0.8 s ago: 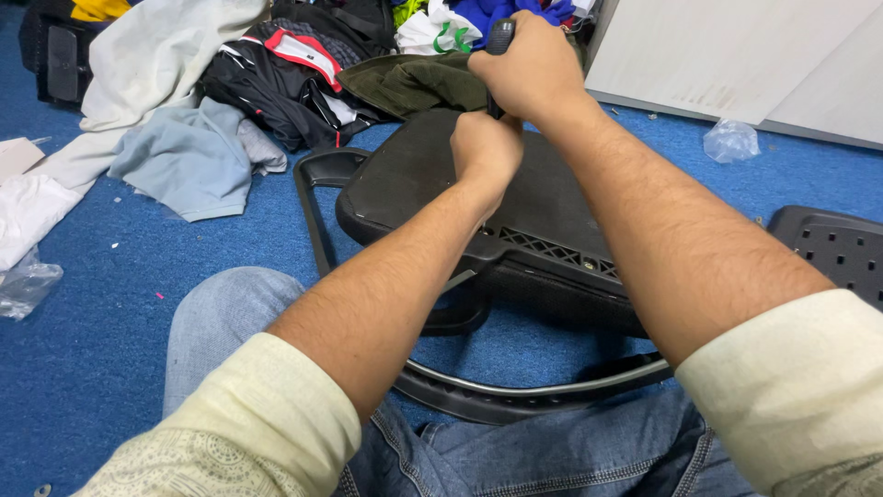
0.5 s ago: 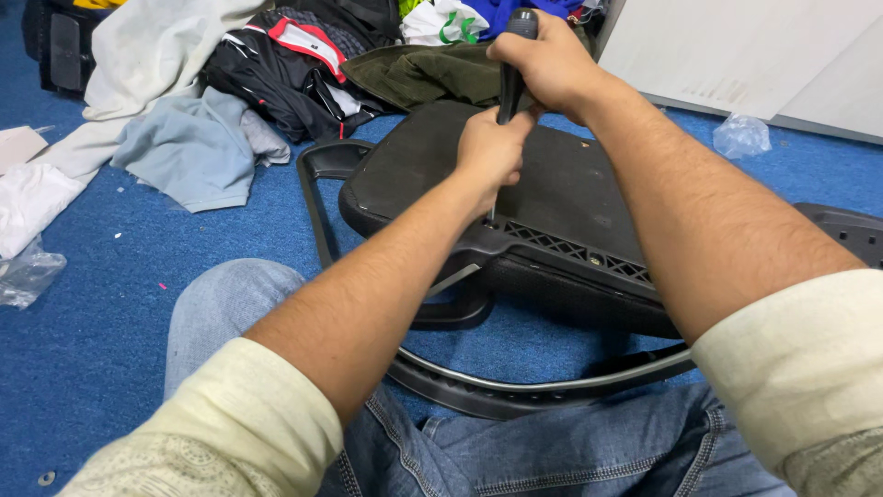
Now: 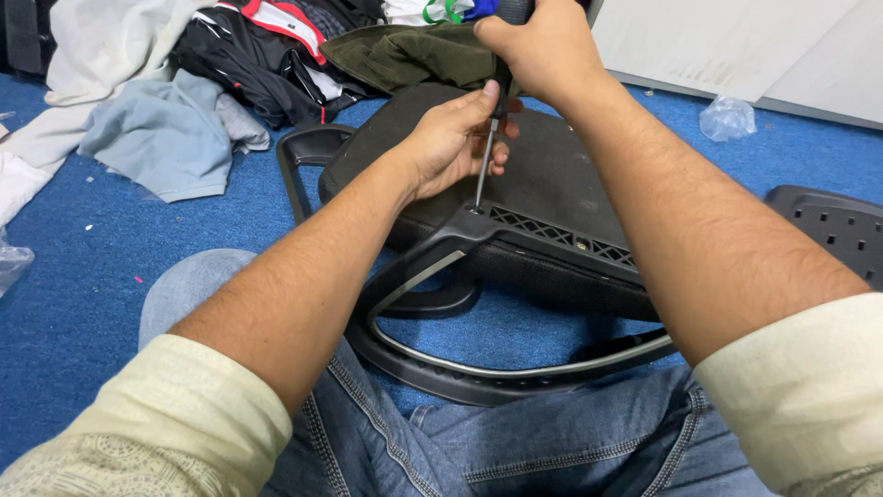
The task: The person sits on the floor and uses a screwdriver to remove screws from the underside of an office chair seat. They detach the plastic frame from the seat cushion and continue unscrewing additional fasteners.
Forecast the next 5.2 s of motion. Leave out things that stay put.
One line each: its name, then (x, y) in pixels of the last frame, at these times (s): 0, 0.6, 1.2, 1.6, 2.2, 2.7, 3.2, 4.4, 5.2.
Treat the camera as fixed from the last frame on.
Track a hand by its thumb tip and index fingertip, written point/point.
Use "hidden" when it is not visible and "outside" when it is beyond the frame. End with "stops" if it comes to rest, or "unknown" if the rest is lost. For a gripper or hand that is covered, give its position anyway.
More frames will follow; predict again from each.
left hand: (491, 82)/(521, 111) (479, 89)/(527, 117) (485, 95)/(513, 122) (529, 96)/(501, 122) (522, 94)/(506, 124) (519, 104)/(479, 122) (522, 95)/(497, 120) (532, 85)/(515, 101) (521, 80)/(517, 114)

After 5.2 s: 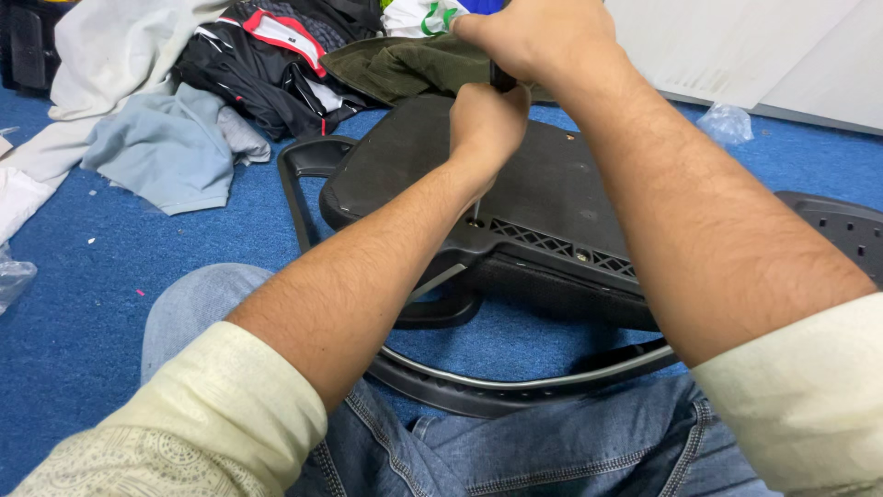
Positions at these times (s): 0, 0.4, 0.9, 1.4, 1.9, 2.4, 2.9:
left hand: (519, 89)/(516, 122) (506, 91)/(502, 111) (534, 96)/(502, 117) (506, 100)/(500, 121) (486, 97)/(513, 121) (506, 109)/(516, 109) (505, 120)/(519, 124)
right hand: (473, 32)/(510, 32) (469, 41)/(479, 37) (490, 30)/(501, 30) (463, 50)/(483, 51) (479, 54)/(494, 65) (481, 43)/(499, 44) (481, 37)/(525, 12)

